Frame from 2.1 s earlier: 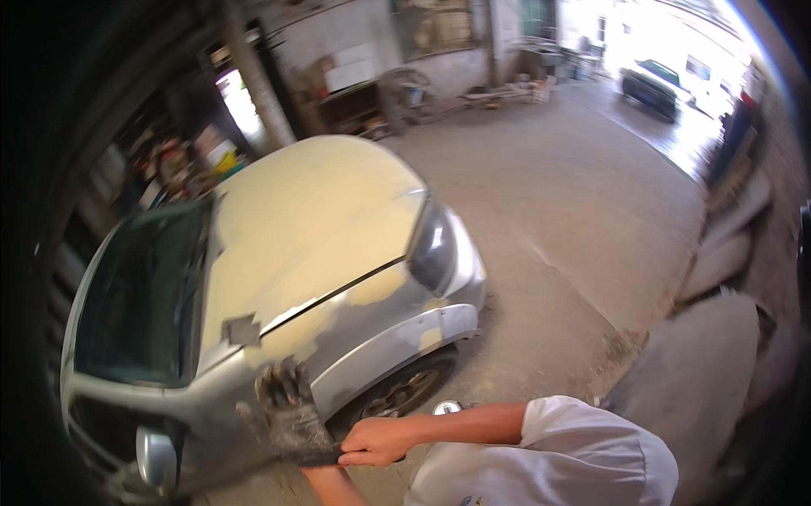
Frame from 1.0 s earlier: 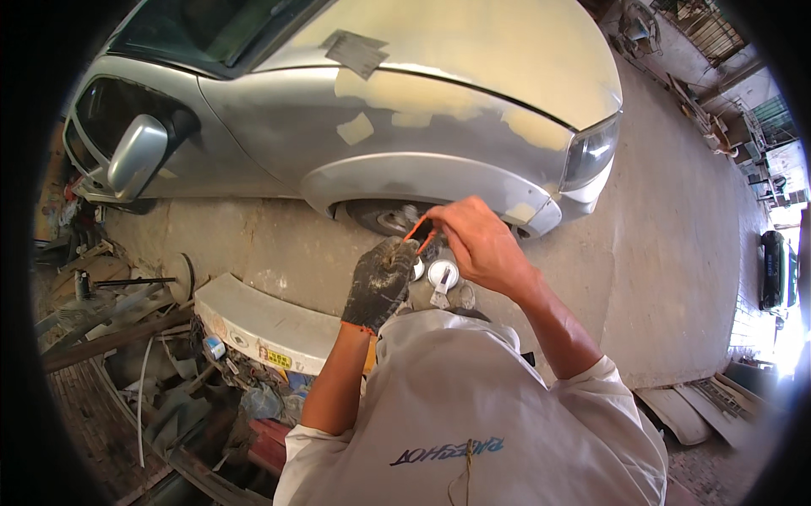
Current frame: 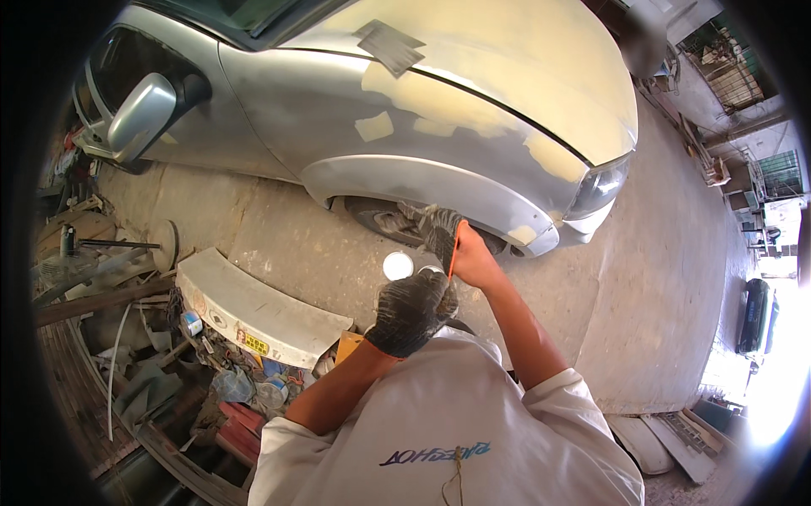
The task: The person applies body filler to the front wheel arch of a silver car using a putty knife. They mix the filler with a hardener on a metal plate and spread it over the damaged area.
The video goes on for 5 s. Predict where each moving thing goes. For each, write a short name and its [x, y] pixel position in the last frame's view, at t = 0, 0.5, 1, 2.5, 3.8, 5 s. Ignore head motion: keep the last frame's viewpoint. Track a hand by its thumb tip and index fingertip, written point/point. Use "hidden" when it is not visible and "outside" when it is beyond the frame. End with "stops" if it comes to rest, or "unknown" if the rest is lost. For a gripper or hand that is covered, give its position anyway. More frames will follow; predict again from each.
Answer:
large streaked steel scraper blade: [393, 51] [393, 51] [393, 51] [393, 51] [393, 51] [370, 236]
left hand: [449, 296]/[439, 287] [449, 287]/[432, 280] [419, 281]/[414, 267] [425, 263]/[413, 248] [403, 249]/[396, 254] [361, 287]/[390, 281]
right hand: [434, 241]/[429, 225] [408, 257]/[392, 232] [403, 236]/[395, 209] [374, 249]/[364, 225] [340, 171]/[345, 162] [396, 250]/[387, 228]

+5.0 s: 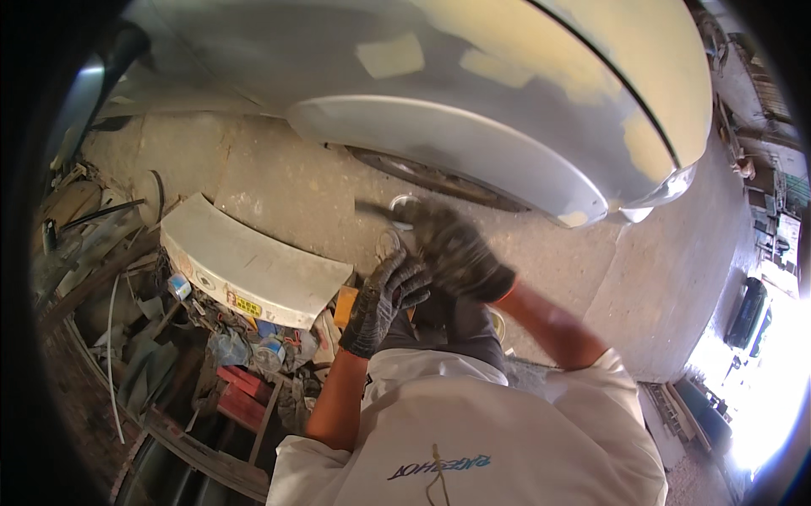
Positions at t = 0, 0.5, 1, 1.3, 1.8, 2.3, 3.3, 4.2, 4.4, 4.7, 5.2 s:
large streaked steel scraper blade: [378, 213] [426, 247] [411, 212] [411, 229] [377, 241] [379, 264] [382, 253] [393, 228] stops
smaller grey steel scraper blade: hidden hidden [420, 189] [426, 204] [413, 240] [407, 240] [400, 246] [359, 86] [379, 79] [373, 86] [368, 89]
left hand: [365, 276]/[402, 261] [416, 258]/[421, 258] [407, 218]/[404, 217] [405, 239]/[402, 235] [383, 255]/[384, 246] [373, 259]/[377, 258] [378, 271]/[385, 263] [383, 238]/[385, 235] stops
right hand: [413, 233]/[402, 202] [436, 253]/[428, 242] [425, 202]/[427, 191] [434, 213]/[433, 204] [413, 247]/[425, 235] [411, 248]/[419, 234] [394, 254]/[406, 239] [339, 128]/[346, 115] [347, 126]/[353, 118] stops

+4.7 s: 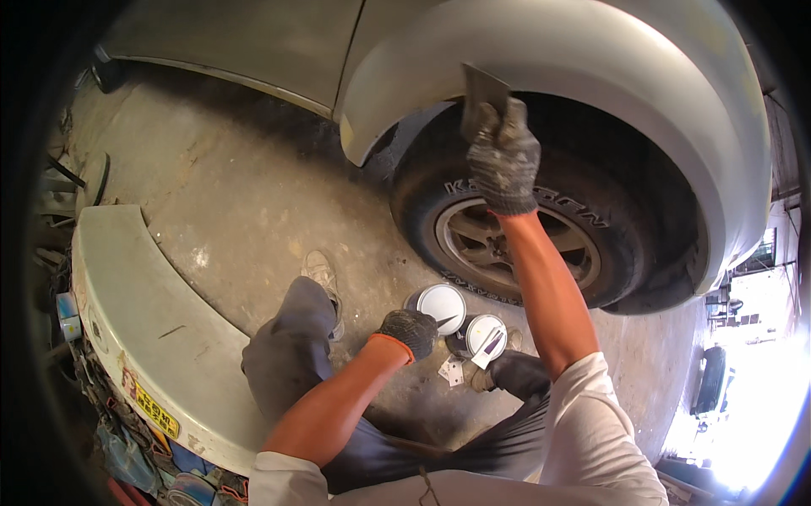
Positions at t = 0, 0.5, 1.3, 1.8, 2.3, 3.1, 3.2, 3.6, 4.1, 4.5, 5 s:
large streaked steel scraper blade: [444, 321] [442, 321] [439, 326] [443, 323] [444, 323] [458, 258] [469, 268] [476, 345] [447, 362] [468, 373] [428, 362]
smaller grey steel scraper blade: [484, 96] [477, 99] [426, 126] [452, 106] [478, 94] [502, 261] [506, 282] [508, 315] [477, 354] [447, 401] [467, 362]
left hand: [424, 337]/[422, 335] [424, 336]/[421, 335] [418, 342]/[415, 339] [423, 339]/[421, 336] [423, 337]/[419, 336] [455, 248]/[444, 238] [469, 257]/[459, 243] [483, 343]/[475, 313] [462, 373]/[455, 350] [470, 390]/[456, 359] [425, 393]/[424, 370]
right hand: [494, 109]/[496, 104] [484, 109]/[489, 105] [431, 135]/[436, 126] [463, 114]/[468, 106] [472, 106]/[478, 98] [505, 288]/[509, 267] [512, 302]/[521, 282] [500, 346]/[502, 322] [474, 379]/[482, 361] [468, 404]/[469, 378] [465, 379]/[468, 358]

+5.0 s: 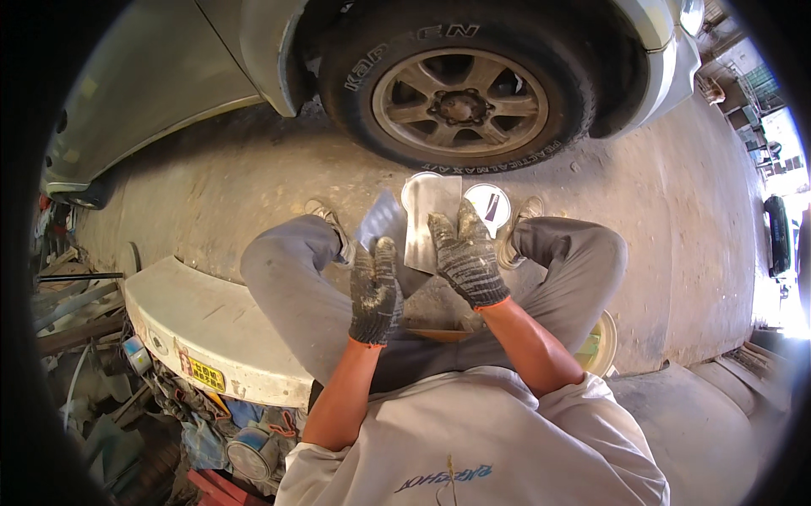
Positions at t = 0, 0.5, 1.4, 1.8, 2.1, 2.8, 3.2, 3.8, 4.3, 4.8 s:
large streaked steel scraper blade: [381, 224] [381, 276] [380, 257] [383, 237] [389, 235] [400, 255] [398, 295] [389, 254] [393, 250] [388, 246]
smaller grey steel scraper blade: [432, 218] [419, 224] [414, 225] [431, 219] [443, 199] [435, 217] [394, 246] [442, 222] [432, 224] [432, 249]
left hand: [390, 255]/[384, 235] [380, 261]/[407, 245] [355, 254]/[367, 232] [349, 249]/[362, 228] [361, 255]/[369, 237] [417, 262]/[423, 236] [406, 295]/[415, 275] [384, 262]/[380, 250] [394, 253]/[381, 237] [390, 251]/[377, 232]
right hand: [437, 235]/[433, 214] [423, 212]/[432, 195] [418, 238]/[416, 206] [420, 239]/[419, 216] [445, 217]/[448, 184] [436, 231]/[443, 209] [402, 293]/[403, 256] [439, 228]/[459, 208] [429, 240]/[429, 217] [436, 279]/[429, 245]

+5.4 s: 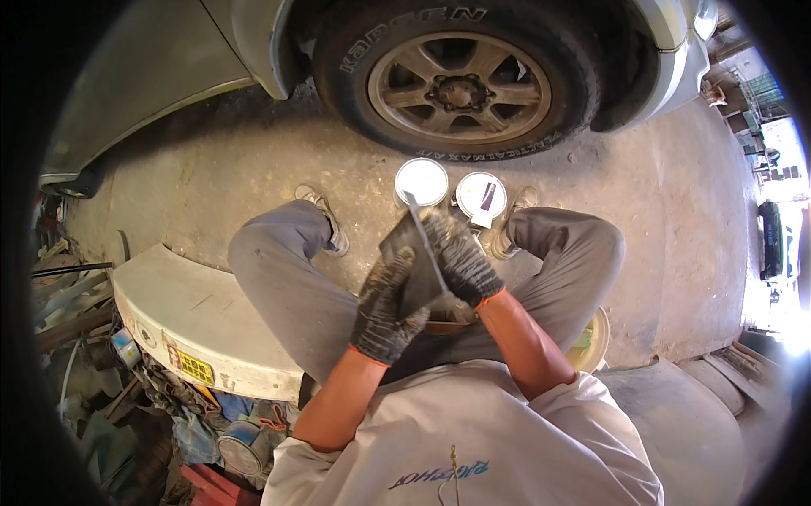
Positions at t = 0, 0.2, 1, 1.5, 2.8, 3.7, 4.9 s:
large streaked steel scraper blade: [408, 263] [384, 247] [366, 246] [386, 177] [353, 207] [368, 210] [351, 213]
smaller grey steel scraper blade: [424, 238] [415, 261] [407, 240] [486, 186] [426, 185] [409, 200] [422, 195]
round white can lid: [421, 182] [421, 182] [421, 182] [421, 182] [361, 151] [383, 156] [358, 165]
left hand: [405, 265]/[409, 255] [379, 246]/[384, 241] [355, 249]/[360, 231] [385, 169]/[388, 190] [351, 190]/[357, 191] [374, 196]/[383, 199] [354, 197]/[363, 200]
right hand: [424, 252]/[418, 213] [413, 272]/[400, 238] [396, 226]/[401, 205] [498, 181]/[501, 170] [427, 183]/[440, 185] [411, 202]/[414, 205] [446, 200]/[440, 192]

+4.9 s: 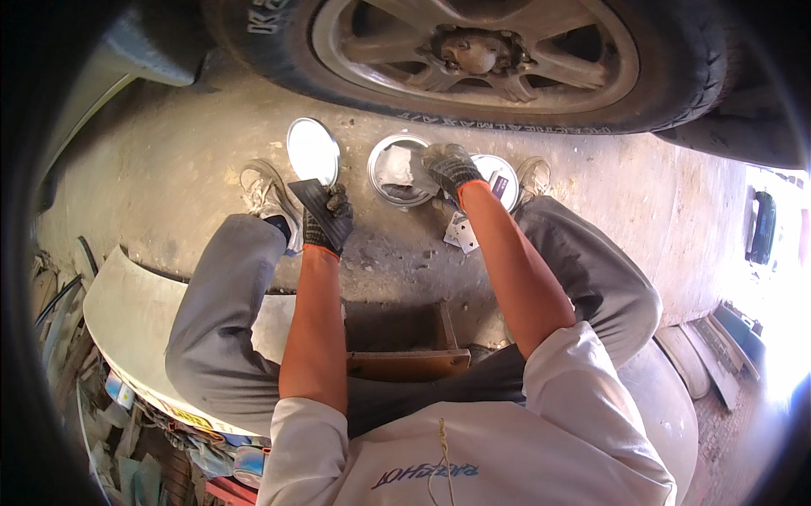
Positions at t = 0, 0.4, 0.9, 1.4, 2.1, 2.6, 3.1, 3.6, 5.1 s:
large streaked steel scraper blade: [313, 205] [314, 215] [393, 197] [382, 190] [385, 300] [359, 323] [363, 401] [377, 391] [384, 336]
smaller grey steel scraper blade: [404, 167] [412, 168] [486, 186] [508, 195] [491, 315] [469, 389] [461, 375] [457, 329] [489, 349]
round white can lid: [313, 152] [307, 167] [394, 168] [403, 163] [431, 320] [431, 320] hidden hidden hidden
left hand: [314, 181]/[327, 186] [305, 190]/[321, 195] [379, 189]/[378, 201] [389, 171]/[368, 187] [311, 303]/[322, 267] [324, 344]/[338, 327] [324, 420]/[344, 390] [325, 418]/[328, 377] [317, 355]/[321, 326]
right hand: [437, 177]/[428, 162] [432, 160]/[430, 153] [528, 216]/[510, 192] [566, 252]/[562, 229] [547, 338]/[563, 329] [528, 365]/[529, 416] [508, 362]/[503, 388] [489, 346]/[510, 348] [535, 381]/[532, 346]

